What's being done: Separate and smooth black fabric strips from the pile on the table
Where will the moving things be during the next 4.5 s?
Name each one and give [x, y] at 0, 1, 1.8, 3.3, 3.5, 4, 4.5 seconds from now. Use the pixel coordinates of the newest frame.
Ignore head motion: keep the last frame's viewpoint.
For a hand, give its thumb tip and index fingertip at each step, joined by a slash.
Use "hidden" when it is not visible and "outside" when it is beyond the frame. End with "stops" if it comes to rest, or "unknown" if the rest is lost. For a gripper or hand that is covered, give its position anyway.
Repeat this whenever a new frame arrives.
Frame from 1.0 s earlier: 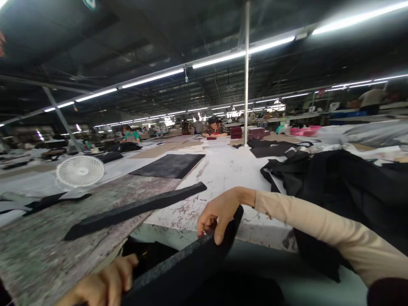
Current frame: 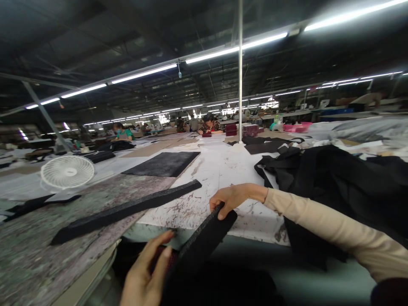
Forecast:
long black fabric strip: [190, 260] [220, 227] [221, 228] [218, 238] stops
left hand: [167, 249]/[167, 236] [228, 200]/[233, 199] [228, 199]/[232, 197] [219, 206]/[226, 208] [215, 211]/[224, 209] [214, 214]/[222, 214] [209, 227]/[216, 224]
right hand: [222, 221]/[214, 215] [242, 189]/[237, 190] [237, 191]/[235, 192] [248, 192]/[231, 194] [250, 192]/[230, 195] [244, 196]/[224, 197] [245, 203]/[222, 205]

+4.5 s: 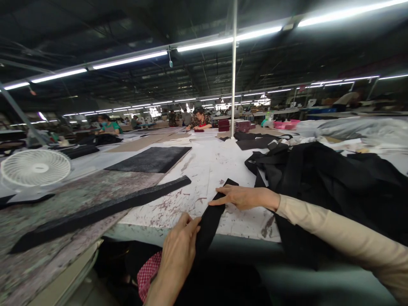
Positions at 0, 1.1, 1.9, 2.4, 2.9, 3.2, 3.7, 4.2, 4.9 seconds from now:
long black fabric strip: [205, 236] [214, 222] [218, 215] [220, 205] [220, 203] [220, 202] [221, 182] [220, 187] [220, 187]
left hand: [195, 226]/[203, 222] [209, 206]/[210, 205] [204, 212]/[212, 211] [211, 200]/[213, 196] [203, 213]/[210, 214] [204, 213]/[209, 215] [208, 199]/[210, 202] [201, 216]/[206, 215] [198, 219]/[199, 222]
right hand: [233, 200]/[210, 202] [235, 188]/[217, 187] [238, 191]/[216, 193] [229, 187]/[215, 186] [236, 190]/[216, 190] [237, 193]/[215, 196] [226, 189]/[209, 188] [225, 194]/[207, 195] [235, 200]/[207, 204]

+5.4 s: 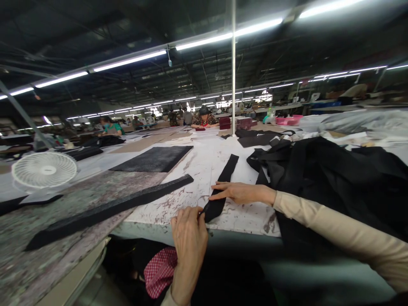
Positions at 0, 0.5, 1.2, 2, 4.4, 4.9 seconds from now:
left hand: [201, 214]/[203, 212] [201, 215]/[205, 217] [196, 219]/[199, 221] [190, 221]/[198, 222] unknown
right hand: [233, 195]/[210, 197] [226, 201]/[206, 204] [226, 205]/[205, 211] [225, 207]/[200, 216] unknown

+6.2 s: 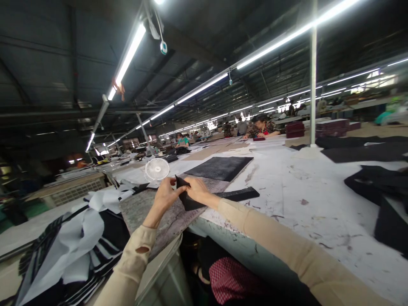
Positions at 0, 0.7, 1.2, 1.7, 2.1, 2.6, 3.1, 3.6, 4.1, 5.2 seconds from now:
long black fabric strip: [199, 199] [204, 200] [261, 174] [348, 179] [267, 200] [241, 262] [241, 264] [271, 248] [285, 240] [286, 237]
stack of black fabric strips: [214, 198] [214, 201] [195, 202] [182, 206] [186, 205] stops
left hand: [181, 187]/[175, 182] [185, 181]/[182, 183] [151, 208]/[150, 208] [145, 198]/[133, 202] [212, 207]/[221, 208] unknown
right hand: [185, 187]/[184, 188] [189, 185]/[186, 184] [284, 150]/[285, 153] [351, 120]/[338, 121] [231, 218]/[224, 222] [255, 267]/[241, 250] [286, 238]/[269, 225] [302, 229]/[288, 217] [315, 214]/[305, 210] [313, 204]/[311, 206]

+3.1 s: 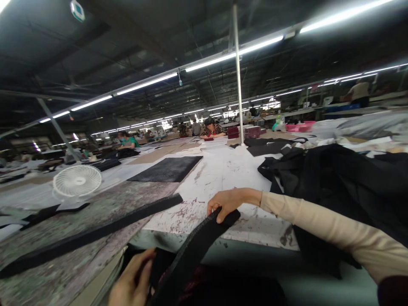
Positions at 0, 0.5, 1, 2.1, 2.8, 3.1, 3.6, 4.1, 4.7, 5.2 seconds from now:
long black fabric strip: [183, 265] [210, 237] [222, 226] [223, 222] [202, 227] [213, 238] [213, 242] [226, 237] [223, 234] [226, 233]
right hand: [220, 225]/[209, 217] [231, 213]/[223, 205] [241, 198]/[235, 197] [239, 190]/[239, 192] [242, 192]/[235, 194] [247, 195]/[236, 197] [247, 201]/[227, 204] [245, 186]/[234, 189] [245, 190]/[231, 191] [248, 195]/[229, 198]

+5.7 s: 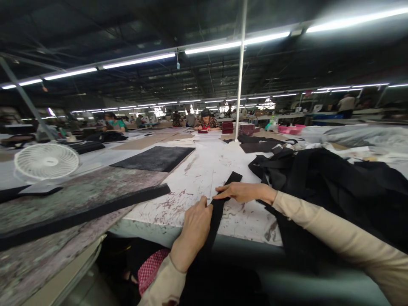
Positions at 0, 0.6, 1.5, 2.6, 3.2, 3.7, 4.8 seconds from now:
long black fabric strip: [213, 227] [218, 218] [221, 213] [222, 200] [218, 198] [221, 194] [224, 190]
left hand: [204, 211]/[211, 211] [214, 198]/[217, 200] [208, 215]/[213, 216] [209, 206]/[212, 205] [206, 210]/[209, 210] [205, 210]/[209, 211] [191, 222]/[195, 226]
right hand: [236, 195]/[212, 199] [237, 182]/[222, 183] [235, 193]/[216, 199] [231, 191]/[215, 190] [229, 196]/[213, 201] [228, 195]/[212, 195] [227, 207]/[202, 213]

